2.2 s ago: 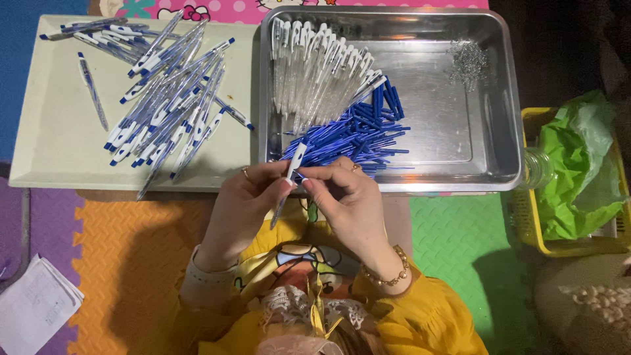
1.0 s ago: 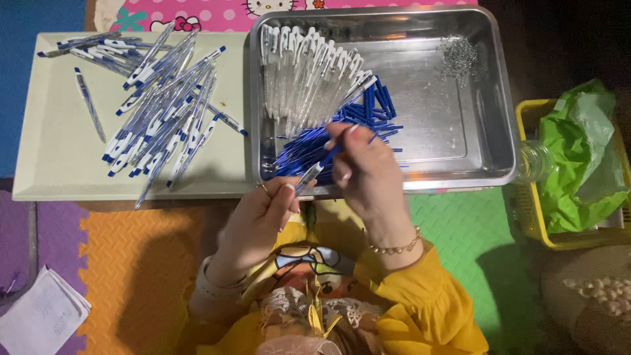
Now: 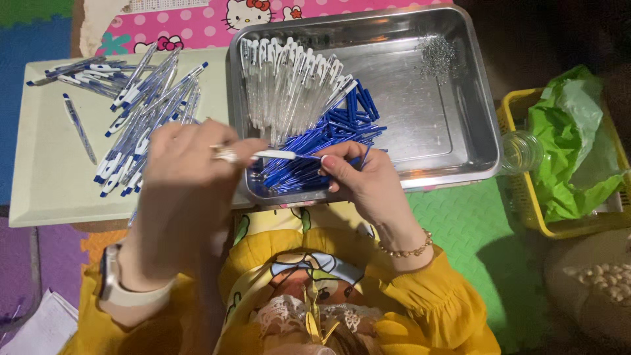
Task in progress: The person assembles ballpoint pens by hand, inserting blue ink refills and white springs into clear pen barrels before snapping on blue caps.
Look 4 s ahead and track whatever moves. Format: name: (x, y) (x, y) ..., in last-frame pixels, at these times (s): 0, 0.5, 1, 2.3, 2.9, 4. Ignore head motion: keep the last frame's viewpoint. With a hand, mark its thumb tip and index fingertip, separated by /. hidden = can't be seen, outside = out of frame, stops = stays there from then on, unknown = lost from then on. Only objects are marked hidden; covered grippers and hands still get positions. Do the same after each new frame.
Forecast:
clear pen with white clip: (248, 154) (270, 169) (265, 169) hidden hidden hidden
left hand: (244, 150)/(263, 148) (274, 167)/(280, 159) (278, 175)/(275, 179) (293, 77)/(255, 42) (161, 146)/(118, 123) (194, 151)/(187, 123)
right hand: (324, 158)/(321, 160) (318, 161)/(317, 164) (334, 155)/(330, 138) (455, 57)/(455, 47) (452, 119)/(459, 120) (456, 124)/(454, 118)

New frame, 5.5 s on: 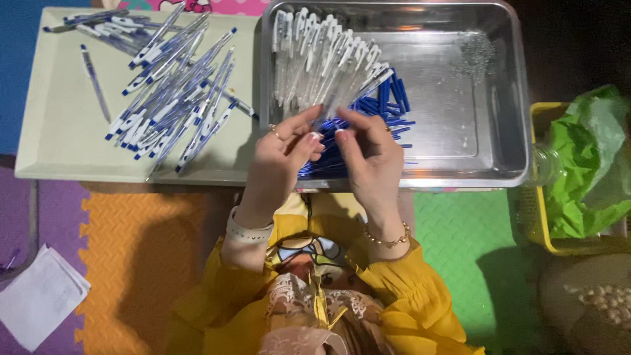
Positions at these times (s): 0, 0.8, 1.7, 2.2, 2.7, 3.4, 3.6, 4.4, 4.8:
clear pen with white clip: (324, 118) (288, 105) (316, 132) (317, 134) (317, 122) (326, 136) (329, 133) (318, 118) (317, 117)
left hand: (315, 136)/(318, 111) (285, 106)/(288, 82) (314, 135)/(315, 111) (319, 141)/(316, 114) (312, 137)/(319, 123) (314, 141)/(333, 133) (318, 141)/(333, 135) (319, 134)/(324, 116) (319, 136)/(323, 113)
right hand: (339, 131)/(341, 112) (330, 136)/(332, 125) (327, 134)/(326, 125) (331, 134)/(328, 127) (346, 113)/(345, 93) (357, 113)/(353, 115) (358, 110)/(351, 107) (343, 116)/(332, 101) (327, 126)/(328, 118)

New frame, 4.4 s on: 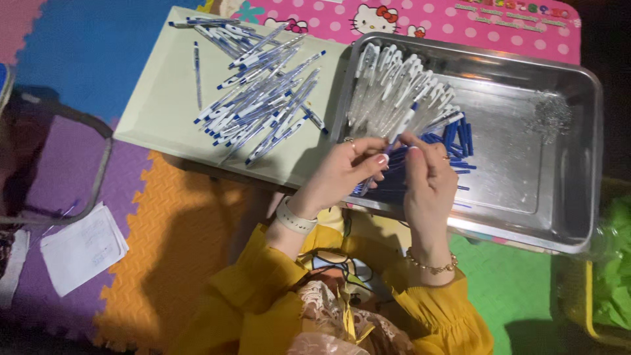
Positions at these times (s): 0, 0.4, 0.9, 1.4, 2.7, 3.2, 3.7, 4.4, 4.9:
clear pen with white clip: (388, 146) (389, 145) (389, 147) (388, 151) (400, 158) (406, 165) (414, 144) (385, 164) (370, 179)
blue pen cap: hidden hidden hidden hidden hidden (473, 158) (466, 175) (467, 175) hidden
left hand: (386, 160)/(392, 146) (386, 162)/(392, 142) (385, 165)/(389, 140) (383, 164)/(388, 141) (383, 163)/(403, 165) (396, 161)/(403, 152) (420, 140)/(412, 129) (376, 163)/(382, 162) (377, 181)/(380, 180)
right hand: (415, 149)/(406, 134) (398, 155)/(401, 148) (404, 152)/(403, 145) (407, 151)/(403, 144) (455, 137)/(436, 127) (459, 155)/(439, 146) (432, 162)/(418, 150) (438, 168)/(426, 169) (418, 186)/(425, 159)

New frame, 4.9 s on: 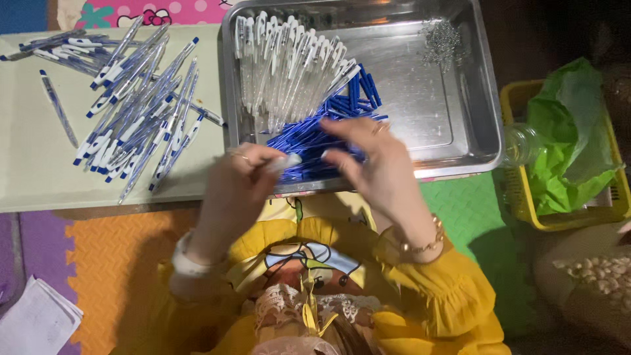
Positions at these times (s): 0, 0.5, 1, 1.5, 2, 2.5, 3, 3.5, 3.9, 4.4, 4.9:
clear pen with white clip: (276, 166) (255, 64) hidden hidden hidden hidden hidden hidden hidden hidden hidden
clear pen with white clip: hidden hidden hidden hidden hidden hidden (262, 164) (267, 169) (263, 165) (284, 181) (292, 185)
left hand: (283, 166)/(288, 163) (272, 91)/(260, 84) (289, 87)/(257, 49) (198, 145)/(197, 126) (155, 125)/(143, 110) (150, 116)/(144, 113) (254, 157)/(273, 150) (260, 162)/(274, 154) (251, 164)/(261, 149) (275, 177)/(288, 165) (283, 184)/(299, 178)
right hand: (324, 159)/(319, 129) (355, 156)/(357, 148) (381, 146)/(384, 142) (457, 41)/(465, 38) (407, 99)/(395, 89) (307, 172)/(305, 163) (283, 172)/(279, 160) (284, 173)/(278, 165) (280, 168)/(275, 163) (304, 146)/(296, 136) (324, 133)/(304, 143)

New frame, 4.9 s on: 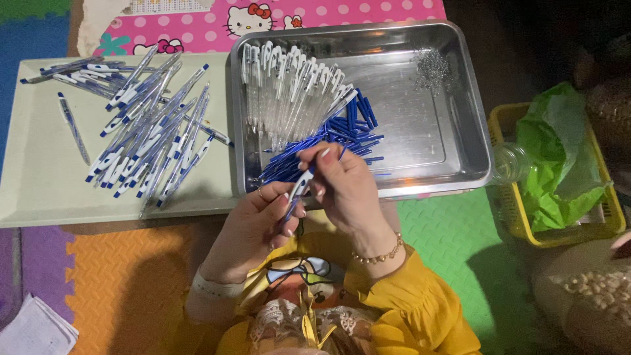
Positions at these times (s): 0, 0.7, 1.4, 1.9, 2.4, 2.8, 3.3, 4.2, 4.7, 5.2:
clear pen with white clip: (295, 197) (296, 195) (305, 160) (249, 148) (275, 147) (306, 149) (276, 143) (250, 82) hidden hidden
blue ink refill: hidden hidden hidden (328, 155) (353, 134) (329, 123) (312, 157) hidden hidden hidden
blue pen cap: hidden hidden (328, 176) (383, 162) (395, 155) (366, 145) hidden hidden hidden hidden
left hand: (286, 197)/(301, 191) (289, 206)/(298, 188) (315, 147)/(288, 173) (247, 154)/(260, 136) (286, 152)/(283, 145) (298, 129)/(284, 170) (294, 144)/(298, 120) (263, 89)/(256, 113) (248, 119)/(242, 90) (131, 174)/(133, 153)
right hand: (325, 149)/(306, 158) (313, 161)/(319, 171) (337, 142)/(305, 153) (350, 160)/(342, 160) (370, 144)/(358, 147) (341, 137)/(338, 150) (324, 160)/(319, 167) (321, 181)/(321, 165) (402, 118)/(399, 118) (417, 97)/(413, 87)

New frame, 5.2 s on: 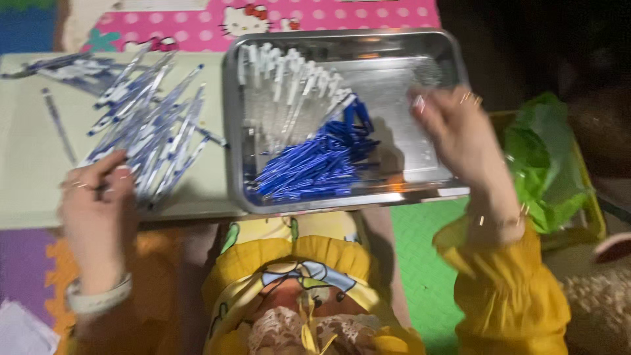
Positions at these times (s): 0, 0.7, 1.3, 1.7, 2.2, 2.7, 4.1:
clear pen with white clip: hidden (208, 176) (262, 187) (270, 186) (289, 194) (286, 198) (240, 154)
blue pen cap: hidden hidden hidden hidden hidden (325, 158) (376, 153)
left hand: (120, 177)/(122, 154) (210, 189)/(210, 184) (260, 202)/(265, 187) (267, 197)/(266, 175) (282, 206)/(292, 192) (268, 205)/(291, 207) (240, 164)/(243, 145)
right hand: (417, 105)/(412, 94) (301, 205)/(296, 197) (275, 193)/(271, 184) (279, 184)/(279, 180) (310, 166)/(300, 159) (321, 159)/(306, 163) (352, 159)/(353, 164)

